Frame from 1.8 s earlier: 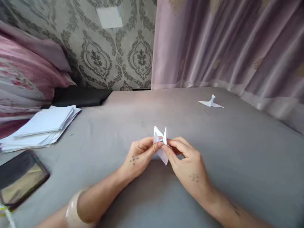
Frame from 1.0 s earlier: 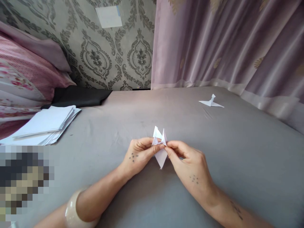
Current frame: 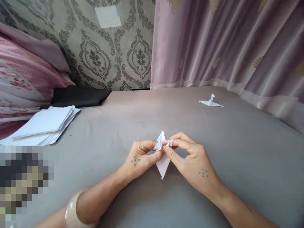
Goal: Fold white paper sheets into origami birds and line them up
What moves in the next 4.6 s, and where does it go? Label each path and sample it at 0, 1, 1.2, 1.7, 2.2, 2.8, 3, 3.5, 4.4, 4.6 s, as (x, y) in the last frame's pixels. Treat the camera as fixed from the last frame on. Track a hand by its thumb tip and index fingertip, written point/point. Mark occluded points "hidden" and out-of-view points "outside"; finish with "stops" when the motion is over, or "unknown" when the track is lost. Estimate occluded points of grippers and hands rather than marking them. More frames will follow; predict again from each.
white origami bird: (163, 154) (162, 150) (162, 150) (163, 153) (156, 146) (160, 140) stops
left hand: (167, 151)/(168, 151) (166, 148)/(168, 150) (166, 150)/(168, 154) (168, 151)/(170, 155) (158, 137)/(161, 141) (158, 139)/(161, 132) (154, 139)/(158, 136) (156, 141)/(159, 141) (163, 133)/(161, 130) (162, 139)/(161, 138)
right hand: (167, 146)/(163, 152) (170, 146)/(170, 150) (169, 146)/(171, 144) (170, 147)/(168, 150) (165, 143)/(167, 145) (166, 139)/(166, 140) (165, 142)/(167, 141) (164, 150)/(158, 149) (169, 134)/(166, 132) (167, 139)/(164, 137)

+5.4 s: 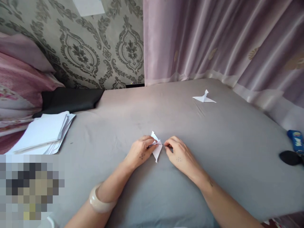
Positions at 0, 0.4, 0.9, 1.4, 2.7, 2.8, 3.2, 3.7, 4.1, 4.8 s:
right hand: (168, 147)/(165, 148) (169, 147)/(164, 147) (164, 148)/(163, 150) (162, 146)/(162, 150) (160, 143)/(161, 147) (160, 144)/(161, 146) (160, 144)/(163, 148) (163, 143)/(161, 143) (162, 145)/(161, 146) (164, 144)/(162, 147)

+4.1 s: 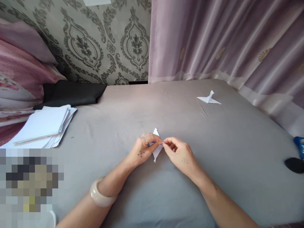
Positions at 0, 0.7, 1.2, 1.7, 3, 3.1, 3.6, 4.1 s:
white origami bird: (158, 145) (158, 145) (158, 145) (155, 136) (156, 139) stops
left hand: (161, 143)/(163, 145) (161, 143)/(162, 142) (160, 143)/(162, 144) (150, 137)/(151, 137) (155, 138)/(156, 135) (155, 136)/(156, 135) (153, 137)/(157, 136) (155, 136)/(157, 136)
right hand: (165, 144)/(163, 145) (167, 143)/(164, 147) (167, 143)/(165, 147) (171, 138)/(166, 135) (162, 137)/(158, 135) (161, 137)/(159, 134) (158, 137)/(156, 139) (157, 135)/(156, 137)

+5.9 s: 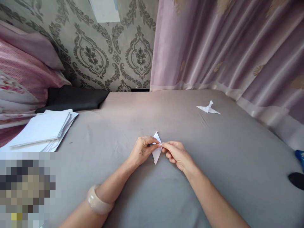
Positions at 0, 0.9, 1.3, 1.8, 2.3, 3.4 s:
white origami bird: (157, 148) (154, 138) (157, 138) (166, 122) (194, 107) (197, 109)
left hand: (161, 145)/(161, 146) (150, 146)/(150, 134) (147, 142)/(148, 131) (147, 139)/(146, 132) (150, 139)/(150, 132) (148, 140)/(149, 134)

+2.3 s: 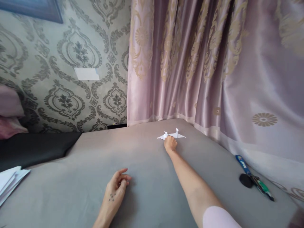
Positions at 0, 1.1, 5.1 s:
left hand: (128, 178)/(128, 171) (126, 181)/(127, 173) outside
right hand: (164, 141)/(167, 139) (161, 161)/(160, 157) (162, 164)/(160, 161)

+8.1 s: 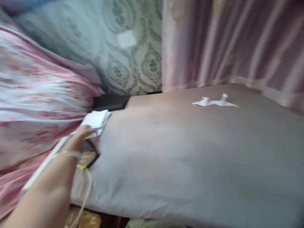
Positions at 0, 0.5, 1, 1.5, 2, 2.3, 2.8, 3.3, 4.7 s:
white paper sheet: hidden (95, 116) (97, 115) (79, 105) (164, 126) (159, 128) (161, 128) (154, 135) (158, 122)

